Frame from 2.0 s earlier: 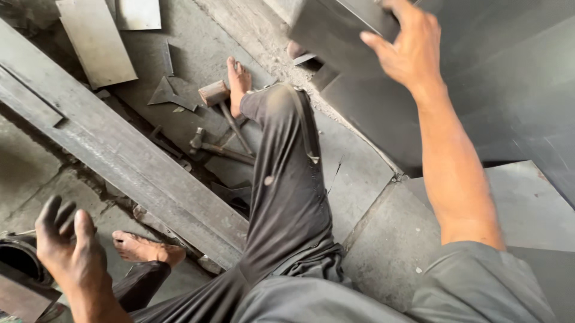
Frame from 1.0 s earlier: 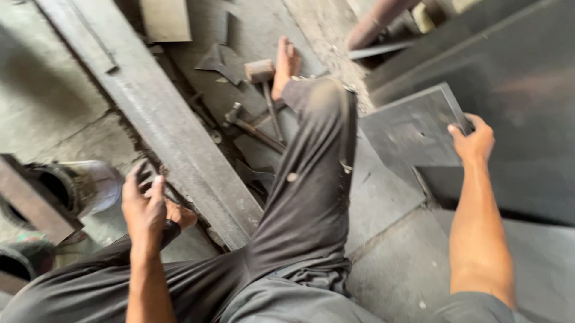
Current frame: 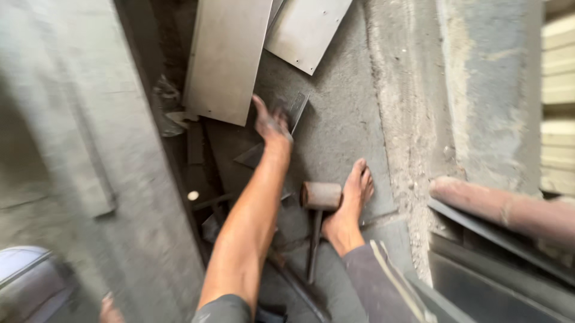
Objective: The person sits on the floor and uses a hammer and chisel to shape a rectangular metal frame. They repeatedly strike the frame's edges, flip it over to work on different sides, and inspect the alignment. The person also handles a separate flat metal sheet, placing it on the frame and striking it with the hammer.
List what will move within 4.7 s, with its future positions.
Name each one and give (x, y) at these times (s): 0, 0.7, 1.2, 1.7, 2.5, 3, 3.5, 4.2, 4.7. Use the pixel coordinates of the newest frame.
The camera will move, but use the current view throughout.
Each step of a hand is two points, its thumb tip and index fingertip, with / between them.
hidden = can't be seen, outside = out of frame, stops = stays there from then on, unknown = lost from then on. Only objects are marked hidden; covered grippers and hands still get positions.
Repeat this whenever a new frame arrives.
rectangular metal tray frame with two holes: outside outside outside outside (469, 232) (504, 267) outside outside outside
flat metal sheet with folded lip: (229, 56) (280, 200) (194, 251) (202, 263) (183, 275) (142, 184) (156, 194) stops
left hand: (258, 97)/(270, 102) (200, 204)/(195, 187) (138, 263)/(128, 260) (148, 277)/(134, 277) (143, 293)/(136, 288) (103, 193)/(90, 181) outside unknown
right hand: (353, 167)/(367, 164) (375, 232)/(383, 215) outside outside (458, 257)/(491, 265) (492, 310)/(499, 303) outside outside outside

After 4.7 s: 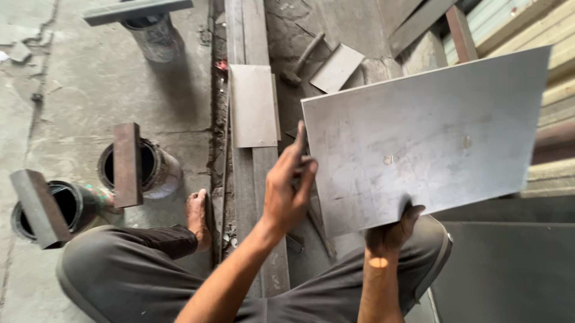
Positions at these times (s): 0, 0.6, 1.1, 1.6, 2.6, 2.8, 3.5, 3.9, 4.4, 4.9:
rectangular metal tray frame with two holes: (422, 144) (396, 146) (397, 148) (354, 171) (341, 172) (341, 154) (372, 144) (382, 140) (381, 156) (353, 125)
flat metal sheet with folded lip: (253, 106) (253, 106) (253, 106) (253, 106) (253, 106) (253, 106) (253, 106) (253, 106) (249, 72) (256, 78)
left hand: (314, 163)/(300, 125) (329, 229)/(330, 197) (332, 234)/(336, 206) (345, 164)/(327, 123) (318, 167)/(319, 143) (253, 155)/(275, 143) (239, 159)/(262, 144) (251, 146)/(251, 122) (260, 99)/(265, 82) (251, 146)/(256, 142)
right hand: (425, 210)/(405, 181) (417, 199)/(396, 176) (417, 198)/(395, 176) (386, 197)/(369, 187) (369, 194)/(355, 186) (390, 198)/(375, 187) (401, 211)/(384, 198) (386, 195)/(379, 182) (370, 196)/(392, 188) (356, 168)/(357, 159)

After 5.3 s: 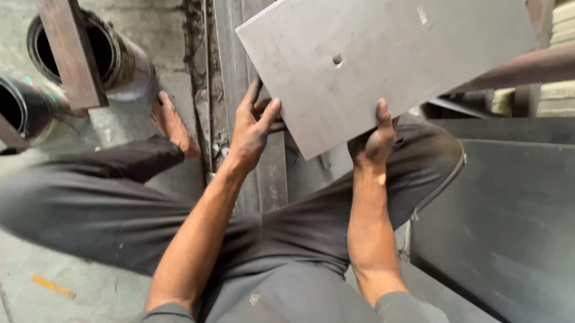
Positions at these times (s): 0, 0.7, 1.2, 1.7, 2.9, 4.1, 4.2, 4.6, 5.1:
rectangular metal tray frame with two holes: (377, 49) (184, 77) (183, 76) hidden (184, 78) stops
ball-peen hammer: (316, 131) (316, 131) (316, 131) (322, 119) (316, 116) (159, 2) (182, 5) (270, 34) (326, 137)
wide-bladed metal chisel: (303, 165) (303, 165) (303, 165) (303, 165) (233, 75) (292, 51) (293, 48) (288, 50) (273, 60)
left hand: (279, 104)/(262, 76) (100, 103)/(84, 70) (108, 95)/(90, 81) unknown
right hand: (380, 106)/(387, 84) (215, 127)/(215, 126) (210, 131)/(208, 120) (318, 130)/(324, 127) (309, 125)/(328, 108) (177, 53)/outside (175, 52)/outside (285, 59)/(258, 12) (345, 114)/(348, 103)

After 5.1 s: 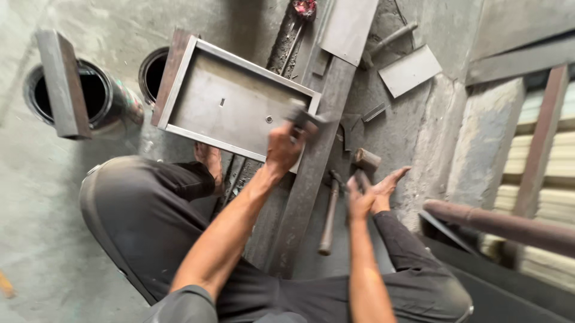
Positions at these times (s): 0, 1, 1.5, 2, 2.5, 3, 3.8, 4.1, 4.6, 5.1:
rectangular metal tray frame with two holes: (241, 106) (261, 116) (269, 120) (387, 84) (418, 146) (415, 156) (376, 158) (372, 153) (371, 148) (386, 111)
flat metal sheet with folded lip: (350, 29) (350, 29) (350, 29) (350, 29) (350, 29) (338, 46) (312, 119) (312, 115) stops
wide-bladed metal chisel: (305, 119) (307, 216) stops
left hand: (306, 126)/(299, 121) (302, 32)/(275, 51) (308, 43)/(280, 60) (349, 76)/(343, 87) (325, 85)/(330, 77) (300, 79)/(295, 71) (322, 150)/(329, 115) (320, 157)/(337, 117) (318, 155)/(333, 110) (289, 105)/(295, 86)
right hand: (352, 181)/(357, 174) (396, 175)/(357, 159) (385, 175)/(356, 168) (332, 179)/(330, 162) (412, 186)/(409, 171) (416, 194)/(415, 183) (381, 192)/(381, 185) (376, 187)/(375, 182) (382, 179)/(380, 173) (326, 129)/(336, 124)

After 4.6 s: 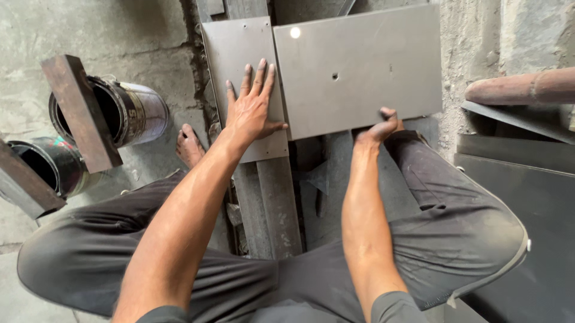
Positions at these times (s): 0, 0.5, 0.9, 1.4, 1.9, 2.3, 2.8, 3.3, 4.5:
rectangular metal tray frame with two holes: (358, 72) (358, 10) stops
flat metal sheet with folded lip: (245, 90) (247, 85) (223, 144) (229, 123) (230, 109) (229, 114) (231, 118) (226, 112) (229, 91)
ball-peen hammer: (329, 142) (329, 142) (329, 142) (329, 142) (327, 118) (327, 128) (284, 101) (270, 102) (338, 144)
left hand: (285, 130)/(272, 66) (216, 94)/(207, 68) (170, 135)/(157, 101) (209, 103)/(174, 75) (248, 136)/(242, 91) (254, 151)/(238, 93) (246, 137)/(238, 90) (238, 132)/(237, 94) (235, 100)/(181, 81)
right hand: (386, 107)/(383, 98) (281, 90)/(294, 72) (249, 124)/(242, 123) (319, 140)/(339, 128) (332, 125)/(342, 116) (322, 136)/(341, 130) (303, 105)/(312, 73) (291, 96)/(306, 64) (335, 154)/(350, 137)

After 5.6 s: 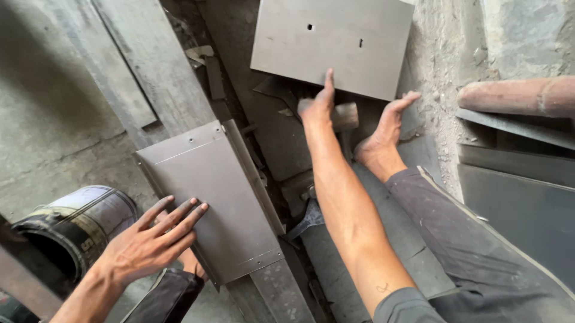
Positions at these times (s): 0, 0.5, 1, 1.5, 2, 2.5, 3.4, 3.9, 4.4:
rectangular metal tray frame with two holes: (332, 40) (394, 157) (337, 227) (323, 210) (318, 208) (321, 213) stops
flat metal sheet with folded lip: (211, 202) (211, 203) (203, 204) (198, 204) (198, 205) (202, 208) (201, 208) (200, 208) hidden
left hand: (176, 241)/(198, 227) (264, 215)/(249, 165) (248, 213)/(218, 159) (261, 228)/(222, 161) stops
right hand: (330, 67)/(321, 68) (396, 142)/(383, 122) (364, 180)/(346, 159) (358, 170)/(340, 151) (355, 169)/(337, 151) (353, 171)/(337, 153) (352, 174)/(337, 153) stops

